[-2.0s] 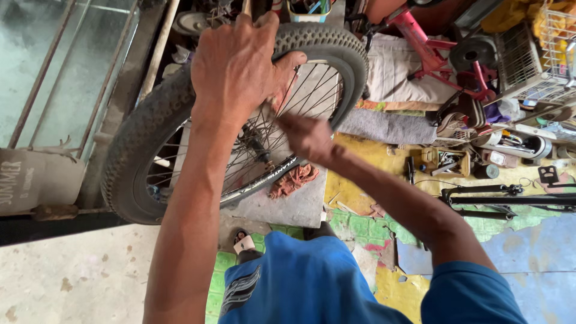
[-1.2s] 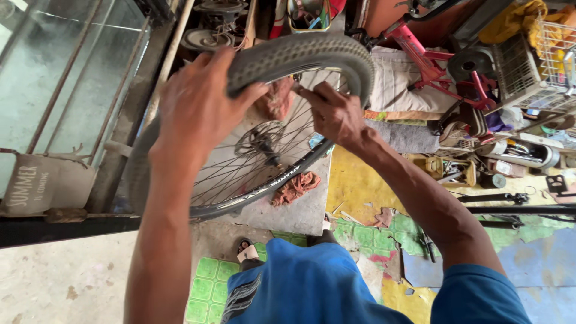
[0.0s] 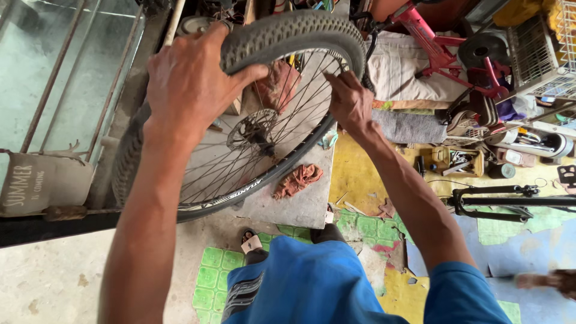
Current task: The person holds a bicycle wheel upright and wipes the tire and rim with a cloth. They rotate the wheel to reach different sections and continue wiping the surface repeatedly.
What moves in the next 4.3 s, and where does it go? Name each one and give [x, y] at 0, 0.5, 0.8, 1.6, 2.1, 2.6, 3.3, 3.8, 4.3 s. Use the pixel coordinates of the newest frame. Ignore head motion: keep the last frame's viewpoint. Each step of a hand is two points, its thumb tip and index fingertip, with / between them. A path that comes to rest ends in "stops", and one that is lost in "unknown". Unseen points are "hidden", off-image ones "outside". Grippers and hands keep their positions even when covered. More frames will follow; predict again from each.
small dark scrubbing cloth: [328, 75] [332, 63] [295, 108] [332, 66] [332, 65] [330, 68] [295, 111] [323, 74] [321, 77]
left hand: [261, 74]/[226, 39] [273, 61]/[234, 30] [268, 58]/[228, 19] [271, 54]/[235, 15] [267, 54]/[236, 13] [266, 55]/[229, 8] [269, 46]/[232, 1] [270, 57]/[230, 34] [276, 51]/[238, 25]
right hand: [337, 80]/[326, 75] [345, 81]/[331, 70] [309, 109]/[295, 105] [339, 77]/[329, 68] [341, 77]/[328, 66] [341, 76]/[328, 65] [302, 119]/[291, 109] [325, 85]/[314, 72] [325, 83]/[312, 72]

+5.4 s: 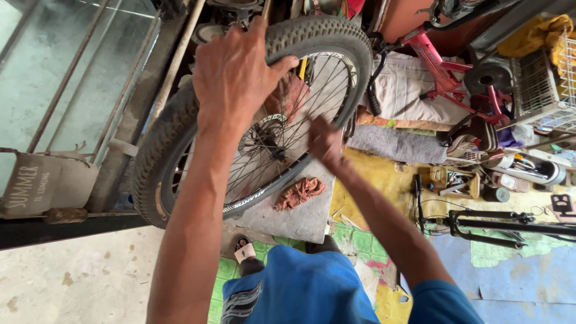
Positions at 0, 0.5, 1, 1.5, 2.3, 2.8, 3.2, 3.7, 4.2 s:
small dark scrubbing cloth: [309, 118] [330, 95] [342, 85] [297, 126] [290, 130] [286, 139] [302, 128] [295, 130] [313, 108]
left hand: [293, 62]/[257, 33] [293, 67]/[257, 36] [289, 69]/[252, 39] [286, 68]/[250, 36] [288, 69]/[253, 28] [286, 69]/[251, 29] [289, 71]/[257, 26] [289, 66]/[259, 19] [293, 71]/[257, 35]
right hand: [313, 120]/[305, 109] [335, 96]/[326, 89] [350, 89]/[344, 88] [307, 127]/[302, 127] [298, 134]/[294, 130] [292, 141]/[289, 136] [308, 139]/[299, 130] [302, 126]/[294, 121] [323, 108]/[313, 108]

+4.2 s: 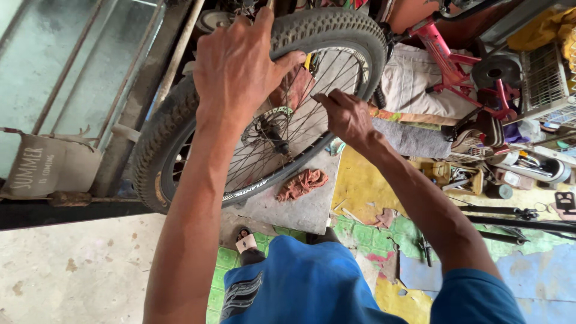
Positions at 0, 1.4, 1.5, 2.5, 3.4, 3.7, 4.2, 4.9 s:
small dark scrubbing cloth: [318, 97] [304, 116] [302, 118] [310, 110] [329, 80] [308, 109] [327, 78] [304, 116]
right hand: [328, 98]/[318, 97] [306, 120]/[298, 110] [302, 125]/[300, 118] [305, 115]/[315, 123] [335, 82]/[325, 78] [308, 108]/[305, 110] [336, 85]/[324, 72] [308, 121]/[300, 119]

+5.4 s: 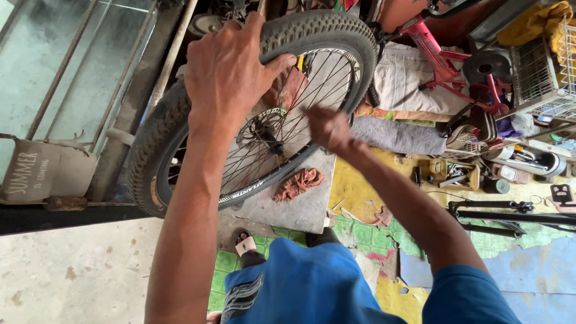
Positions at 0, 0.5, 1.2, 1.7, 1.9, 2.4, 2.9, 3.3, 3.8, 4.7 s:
small dark scrubbing cloth: [304, 110] [327, 77] [295, 126] [330, 75] [318, 97] [336, 64] [316, 96] [303, 116] [336, 63] [317, 96]
left hand: [289, 59]/[256, 12] [292, 64]/[257, 29] [297, 62]/[261, 28] [293, 64]/[259, 27] [296, 62]/[260, 25] [295, 64]/[258, 31] [292, 61]/[257, 20] [293, 58]/[259, 19] [292, 60]/[256, 28] [293, 58]/[258, 21]
right hand: [313, 111]/[310, 119] [337, 84]/[324, 74] [301, 130]/[294, 126] [339, 82]/[328, 79] [322, 99]/[313, 100] [353, 67]/[336, 68] [324, 98]/[310, 95] [309, 116]/[298, 114] [350, 69]/[333, 61] [324, 100]/[312, 90]

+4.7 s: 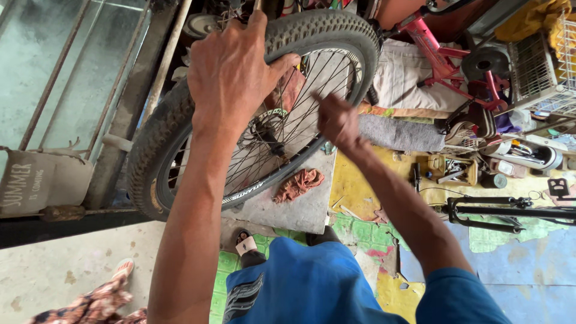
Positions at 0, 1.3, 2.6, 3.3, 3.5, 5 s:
small dark scrubbing cloth: [316, 96] [288, 130] [288, 134] [312, 101] [313, 101] [305, 117]
left hand: [293, 59]/[256, 22] [290, 57]/[256, 7] [297, 58]/[259, 27] stops
right hand: [323, 100]/[311, 90] [295, 136]/[292, 131] [299, 138]/[285, 128] [325, 105]/[308, 98] [320, 108]/[311, 105] [315, 115]/[300, 112]

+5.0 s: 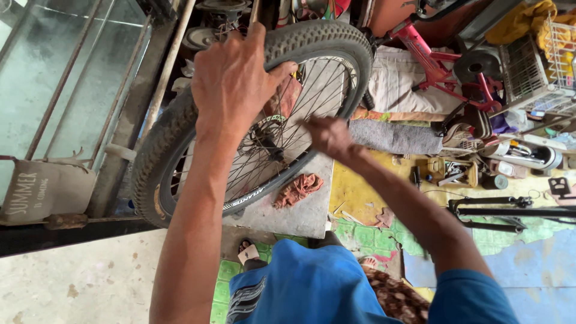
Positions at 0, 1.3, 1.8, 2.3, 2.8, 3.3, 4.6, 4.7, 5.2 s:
small dark scrubbing cloth: [301, 122] [300, 124] [300, 128] [321, 94] [326, 85] [307, 123] [285, 110] [278, 121] [279, 120]
left hand: [292, 67]/[255, 40] [294, 71]/[258, 40] [293, 70]/[256, 43] [295, 73]/[260, 48] [297, 72]/[259, 44] [294, 74]/[259, 49] [285, 71]/[251, 20] [284, 70]/[247, 39] [281, 68]/[243, 42]
right hand: [312, 121]/[296, 118] [309, 123]/[295, 123] [310, 126]/[301, 122] [330, 100]/[316, 94] [339, 89]/[323, 85] [313, 122]/[311, 132] [290, 111]/[286, 109] [282, 122]/[280, 119] [282, 118]/[279, 115]

